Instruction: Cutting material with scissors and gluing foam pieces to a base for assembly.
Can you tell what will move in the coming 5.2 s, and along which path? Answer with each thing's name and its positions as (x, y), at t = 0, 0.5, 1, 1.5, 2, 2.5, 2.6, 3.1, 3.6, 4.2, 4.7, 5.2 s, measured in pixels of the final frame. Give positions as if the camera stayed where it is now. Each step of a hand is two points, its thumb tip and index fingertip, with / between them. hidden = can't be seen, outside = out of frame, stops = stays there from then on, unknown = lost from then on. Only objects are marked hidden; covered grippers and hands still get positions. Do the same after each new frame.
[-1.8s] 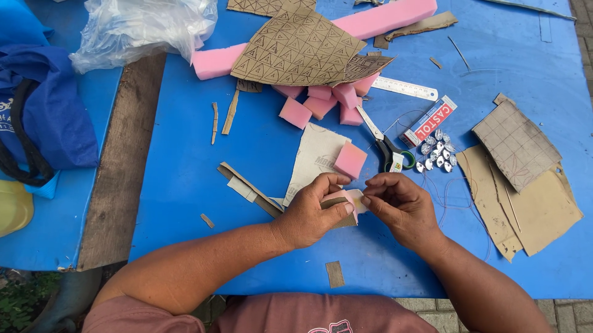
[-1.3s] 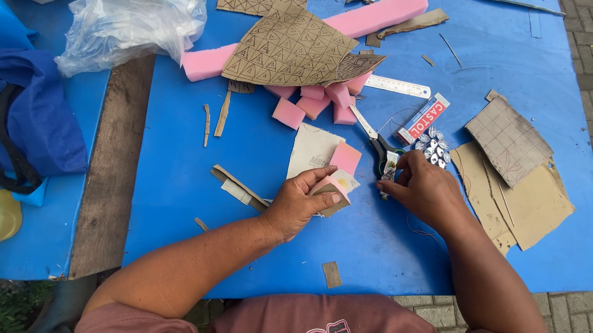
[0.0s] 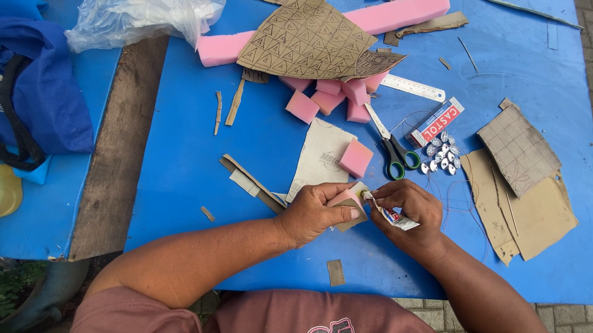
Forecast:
pink foam block wrapped in brown material: (348, 207) (350, 208) (350, 213) (350, 211) (346, 193) (349, 201) (349, 202) (350, 209) (350, 206) (352, 207) (357, 206) (365, 211)
glue tube: (392, 215) (397, 217) (395, 217) (402, 213) (383, 186) (390, 178) stops
left hand: (355, 212)/(358, 186) (357, 214)/(360, 189) (359, 218)/(361, 191) (358, 216)/(362, 190) (348, 201)/(351, 177) (355, 207)/(359, 183) (355, 208)/(360, 182) (356, 208)/(359, 190) (359, 206)/(360, 196) (351, 207)/(365, 192) (347, 207)/(356, 213) (348, 228)/(371, 199)
right hand: (366, 204)/(381, 206) (369, 200)/(384, 207) (367, 201)/(381, 208) (370, 199)/(383, 205) (382, 206)/(379, 180) (369, 208)/(367, 190) (369, 209)/(368, 194) (361, 232)/(364, 196) (361, 215)/(364, 195) (366, 212)/(364, 201) (362, 225)/(369, 202) (366, 225)/(376, 194)

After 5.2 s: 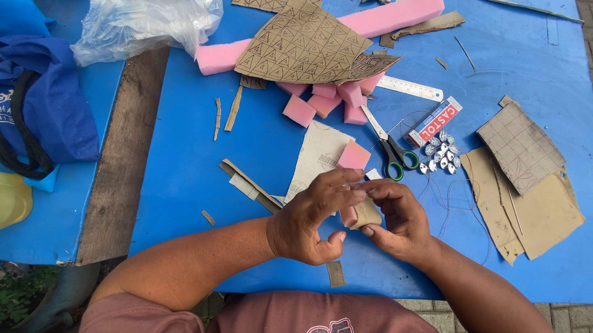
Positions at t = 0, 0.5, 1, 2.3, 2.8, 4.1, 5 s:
pink foam block wrapped in brown material: (361, 212) (369, 228) (362, 213) (359, 216) (358, 215) (349, 208) (363, 197)
left hand: (344, 229)/(364, 200) (362, 248)/(368, 202) (352, 225)/(358, 198) (354, 234)/(363, 221) (349, 228)/(365, 213) (333, 218)/(359, 193) (351, 222)/(363, 173)
right hand: (363, 226)/(373, 195) (367, 251)/(391, 219) (378, 231)/(388, 202) (369, 240)/(376, 215) (368, 237)/(366, 223) (352, 233)/(363, 197) (367, 213)/(368, 206)

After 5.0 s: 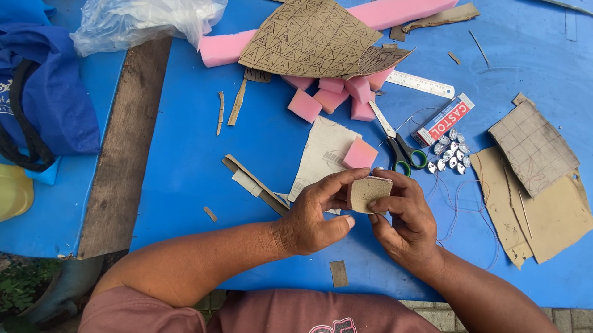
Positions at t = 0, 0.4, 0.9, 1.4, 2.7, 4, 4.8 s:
pink foam block wrapped in brown material: (369, 195) (365, 191) (366, 193) (365, 204) (362, 214) (365, 218) (365, 224)
glue tube: (386, 181) (386, 181) (386, 181) (386, 181) (401, 222) (412, 245) (418, 219)
left hand: (357, 220)/(370, 170) (357, 203)/(364, 168) (350, 184)/(356, 165) (364, 211)/(368, 190) (364, 210)/(366, 206) (367, 212)/(373, 217) (369, 219)/(370, 227)
right hand: (373, 211)/(374, 204) (372, 204)/(385, 170) (365, 209)/(376, 187) (371, 215)/(384, 193) (395, 229)/(405, 217) (384, 237)/(396, 236) (392, 214)/(403, 214)

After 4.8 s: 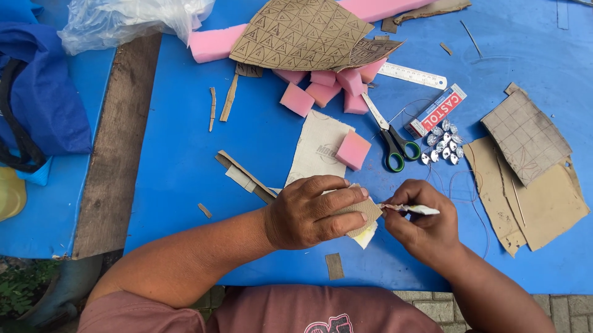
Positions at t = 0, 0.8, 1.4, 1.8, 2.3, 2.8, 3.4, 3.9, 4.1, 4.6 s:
pink foam block wrapped in brown material: (359, 215) (352, 197) (352, 194) (354, 194) (365, 185) (367, 200) (366, 203) (352, 209) (364, 193) (357, 197)
glue tube: (412, 209) (369, 164) stops
left hand: (363, 210)/(364, 217) (367, 218)/(361, 188) (357, 196)/(360, 189) (348, 190)/(357, 184) (366, 221)/(365, 172) (361, 213)/(364, 187) (351, 191)/(363, 189) (344, 184)/(348, 190) (350, 188)/(346, 164) (353, 215)/(359, 175)
right hand: (387, 206)/(398, 205) (370, 208)/(374, 198) (366, 198)/(377, 181) (369, 192)/(373, 183) (378, 194)/(387, 174) (377, 213)/(386, 193) (374, 219)/(392, 191) (367, 216)/(370, 194) (382, 200)/(387, 178) (359, 216)/(380, 166)

